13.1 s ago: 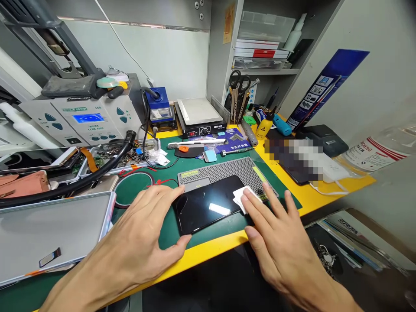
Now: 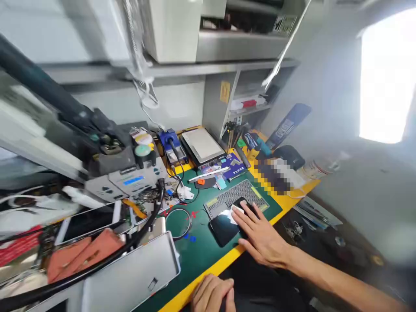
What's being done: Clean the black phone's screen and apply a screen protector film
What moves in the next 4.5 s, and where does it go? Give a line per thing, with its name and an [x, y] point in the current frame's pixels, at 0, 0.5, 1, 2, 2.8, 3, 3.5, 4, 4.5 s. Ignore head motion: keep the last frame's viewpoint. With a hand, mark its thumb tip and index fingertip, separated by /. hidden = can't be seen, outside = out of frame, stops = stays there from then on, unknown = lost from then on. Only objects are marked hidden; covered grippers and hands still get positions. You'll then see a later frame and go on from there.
white cleaning wipe: [235, 215] [236, 233] [247, 233] [258, 221] [250, 204] [252, 209] [229, 220] [223, 240] [223, 239]
right hand: [240, 234]/[231, 211] [239, 251]/[228, 229] [243, 250]/[232, 232] [253, 239]/[244, 220] [248, 220]/[241, 202] [252, 227]/[245, 206] [228, 237]/[219, 213] [227, 262]/[213, 238] [225, 267]/[214, 242]

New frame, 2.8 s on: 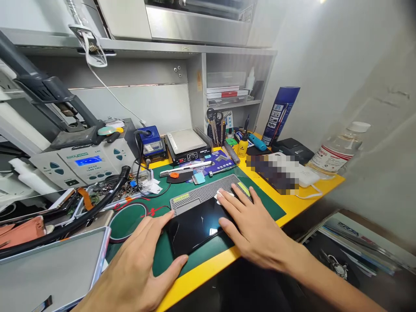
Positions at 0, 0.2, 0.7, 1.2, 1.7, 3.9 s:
white cleaning wipe: [222, 195] [224, 200] [184, 212] [166, 242] [169, 242] [216, 190]
left hand: [180, 252]/[174, 215] [180, 253]/[174, 215] [174, 254]/[167, 210] [167, 268]/[168, 209] [166, 273]/[168, 211] [175, 250]/[167, 211]
right hand: [222, 222]/[217, 198] [227, 233]/[220, 203] [182, 243]/[181, 210] [170, 291]/[162, 246] [168, 303]/[163, 253] [218, 219]/[214, 193]

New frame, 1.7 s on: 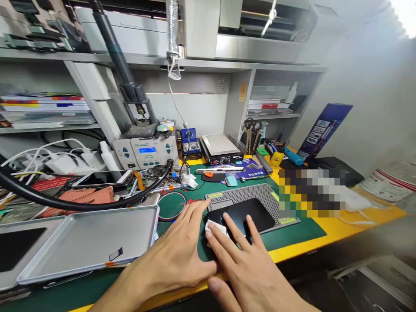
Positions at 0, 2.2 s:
white cleaning wipe: [215, 229] [255, 196]
left hand: [206, 257]/[209, 203] [210, 241]/[209, 203]
right hand: [210, 282]/[204, 240] [254, 222]/[250, 197]

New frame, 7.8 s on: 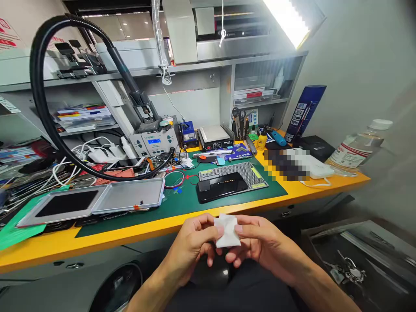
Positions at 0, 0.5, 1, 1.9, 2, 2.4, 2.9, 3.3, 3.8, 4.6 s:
white cleaning wipe: [227, 231] [227, 233] [228, 233] [235, 167] [233, 168] [238, 174] [238, 187] [203, 194] [241, 198] [239, 178]
left hand: [227, 229]/[223, 232] [218, 231]/[226, 238] [219, 241]/[234, 237] [188, 183]/[196, 177] [189, 186]/[196, 179] unknown
right hand: [232, 227]/[216, 227] [236, 223]/[224, 221] [231, 228]/[220, 241] [243, 172]/[233, 168] [243, 173]/[232, 169] [250, 180]/[236, 172] [247, 199]/[235, 189] [210, 205]/[202, 197] [249, 192]/[242, 206] [242, 196]/[238, 177]

